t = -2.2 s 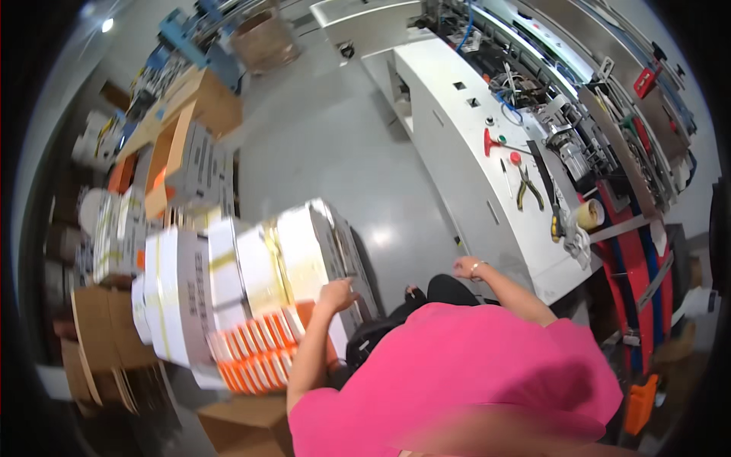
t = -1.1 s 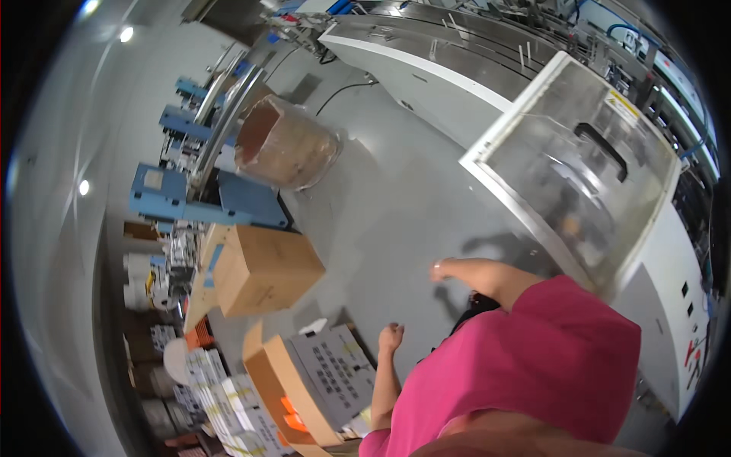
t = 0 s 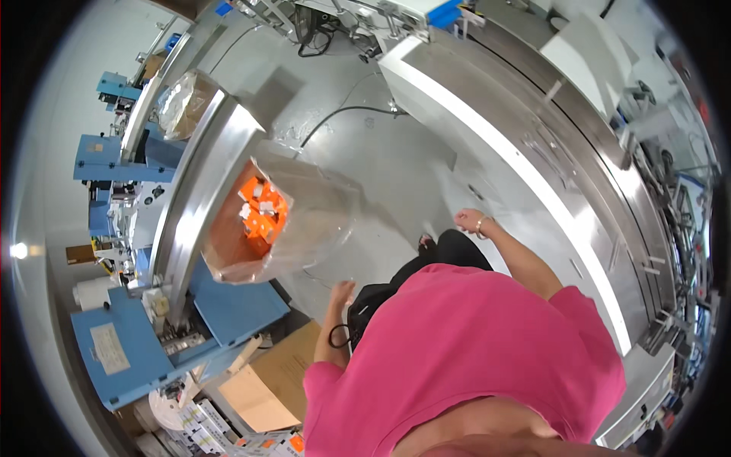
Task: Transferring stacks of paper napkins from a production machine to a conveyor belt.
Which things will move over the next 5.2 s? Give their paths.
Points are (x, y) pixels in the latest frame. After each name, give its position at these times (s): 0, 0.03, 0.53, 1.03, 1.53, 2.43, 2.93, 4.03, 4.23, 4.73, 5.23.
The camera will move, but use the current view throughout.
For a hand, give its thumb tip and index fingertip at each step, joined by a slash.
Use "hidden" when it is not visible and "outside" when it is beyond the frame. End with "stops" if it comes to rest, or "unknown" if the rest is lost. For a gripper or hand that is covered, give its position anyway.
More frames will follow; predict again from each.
left hand: (354, 287)/(351, 288) (354, 277)/(349, 277) (343, 139)/(341, 145) (303, 65)/(305, 72) (230, 70)/(234, 80) (189, 58)/(193, 60) (198, 41)/(198, 48) (194, 34)/(198, 41) (197, 32)/(200, 40) (200, 32)/(201, 43) (200, 28)/(198, 31)
right hand: (456, 221)/(458, 223) (451, 218)/(453, 218) (390, 110)/(390, 106) (338, 65)/(344, 66) (282, 33)/(286, 35) (201, 41)/(201, 45) (204, 36)/(202, 40) (198, 40)/(197, 42) (197, 40)/(196, 42) (199, 39)/(198, 41) (203, 31)/(201, 33)

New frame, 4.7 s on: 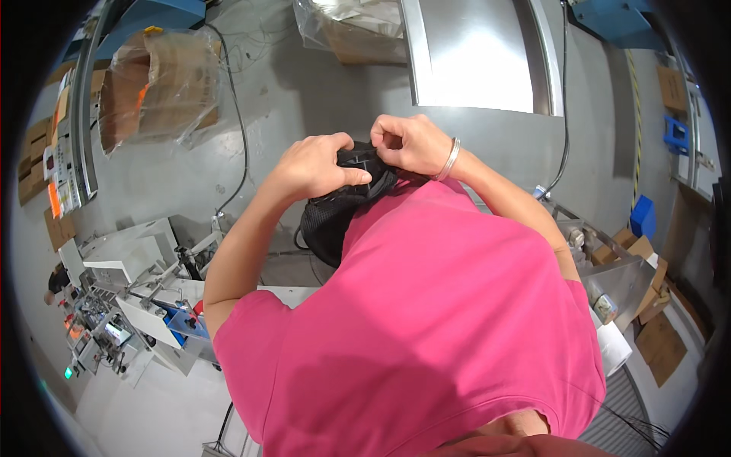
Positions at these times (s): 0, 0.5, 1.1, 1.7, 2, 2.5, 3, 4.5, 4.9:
left hand: (366, 181)/(344, 147) (322, 207)/(331, 191) (317, 196)/(312, 193) (299, 135)/(305, 133) (326, 148)/(332, 160) (386, 159)/(389, 159) (403, 193)/(415, 193) (540, 209)/(532, 202) (536, 191)/(527, 195)
right hand: (384, 152)/(382, 143) (383, 186)/(382, 176) (358, 185)/(368, 182) (407, 156)/(409, 149) (400, 200)/(391, 189) (494, 182)/(485, 179) (503, 173)/(497, 171) (574, 178)/(566, 166) (560, 187)/(556, 180)

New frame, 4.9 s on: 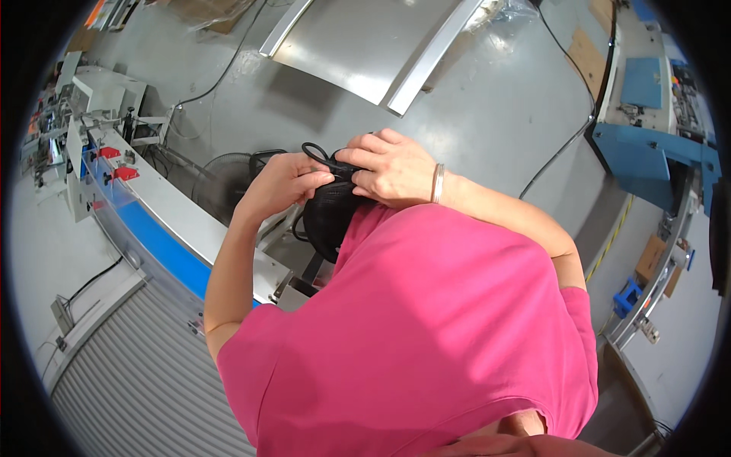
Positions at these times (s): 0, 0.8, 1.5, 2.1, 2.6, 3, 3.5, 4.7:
left hand: (328, 177)/(322, 180) (318, 191)/(320, 182) (315, 198)/(314, 193) (297, 203)/(298, 193) (283, 152)/(284, 145) (347, 199)/(346, 166) (383, 183)/(372, 171) (346, 172)/(343, 166)
right hand: (362, 191)/(360, 180) (351, 183)/(349, 177) (361, 175)/(355, 161) (376, 176)/(363, 160) (389, 169)/(384, 155) (394, 179)/(389, 171) (411, 178)/(418, 174) (414, 170)/(417, 162)

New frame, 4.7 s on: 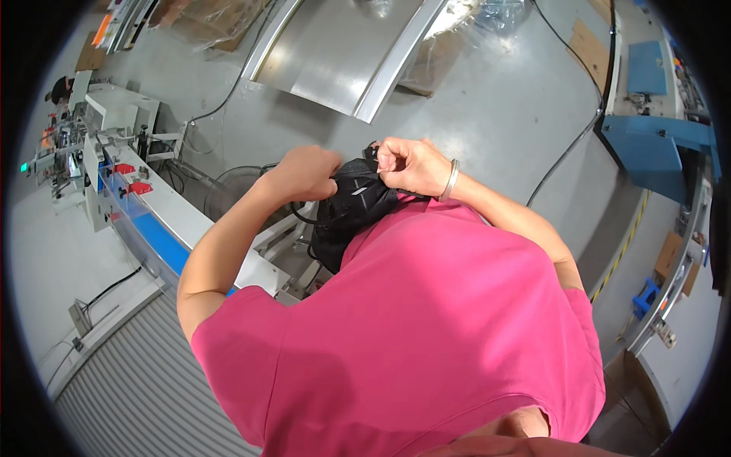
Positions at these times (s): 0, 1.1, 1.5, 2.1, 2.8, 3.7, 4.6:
clear jar with pale yellow contents: hidden hidden outside outside outside (397, 8) (397, 8)
left hand: (324, 181)/(322, 176) (375, 175)/(379, 178) (361, 173)/(366, 183) (287, 153)/(289, 162) outside outside outside
right hand: (387, 175)/(390, 167) (431, 157)/(427, 151) (411, 154)/(408, 148) outside outside outside outside

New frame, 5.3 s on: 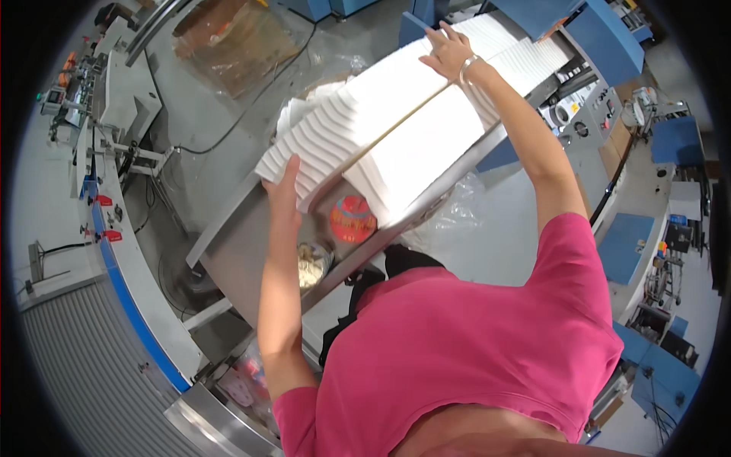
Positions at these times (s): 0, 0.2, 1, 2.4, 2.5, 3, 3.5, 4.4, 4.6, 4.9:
long row of white folded napkins: (354, 120) (341, 125) (246, 234) (261, 223) (261, 225) (244, 241) (236, 253) (202, 433) (217, 445) (227, 444)
left hand: (293, 160)/(273, 157) (288, 166)/(266, 164) (199, 272)/(198, 261) (204, 270)/(201, 262) (200, 268)/(203, 259) (211, 264)/(212, 252) (221, 277)/(226, 266) (229, 434)/(228, 429) (246, 455)/(250, 450) (252, 456)/(263, 452)
right hand: (417, 58)/(435, 58) (407, 64)/(425, 65) (288, 168)/(316, 161) (341, 120)/(370, 98) (318, 146)/(351, 121) (275, 196)/(314, 164) (284, 194)/(289, 184) (180, 374)/(172, 360) (196, 408)/(196, 399) (208, 419)/(204, 400)

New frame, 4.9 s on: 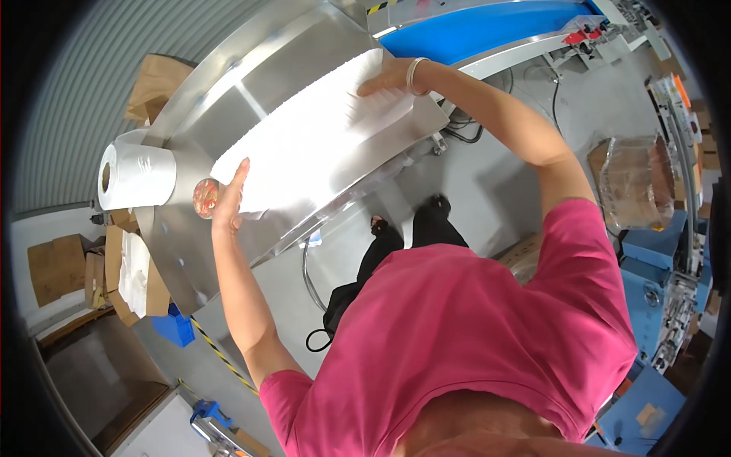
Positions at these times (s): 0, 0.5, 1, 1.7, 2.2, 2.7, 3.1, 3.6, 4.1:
long row of white folded napkins: (311, 135) (317, 130) (336, 108) (326, 109) (329, 112) (321, 113) (316, 116) stops
small stack of white napkins: hidden hidden hidden hidden hidden (442, 34) (496, 8) stops
small stack of white napkins: hidden hidden hidden hidden hidden hidden (421, 30) (419, 32) (453, 27)
left hand: (247, 161)/(240, 166) (349, 109)/(297, 103) (408, 99)/(386, 78) (402, 99)/(385, 90) (395, 103)/(385, 85) (388, 105)/(371, 87) (389, 108)/(385, 91) (391, 106)/(382, 92) (378, 109)/(366, 91)
right hand: (357, 95)/(377, 90) (391, 85)/(392, 87) (399, 83)/(383, 69) (409, 63)/(404, 65) (418, 64)/(404, 45) (440, 33)/(448, 33) (400, 89)/(376, 72) (396, 93)/(374, 81) (441, 32)/(448, 16)

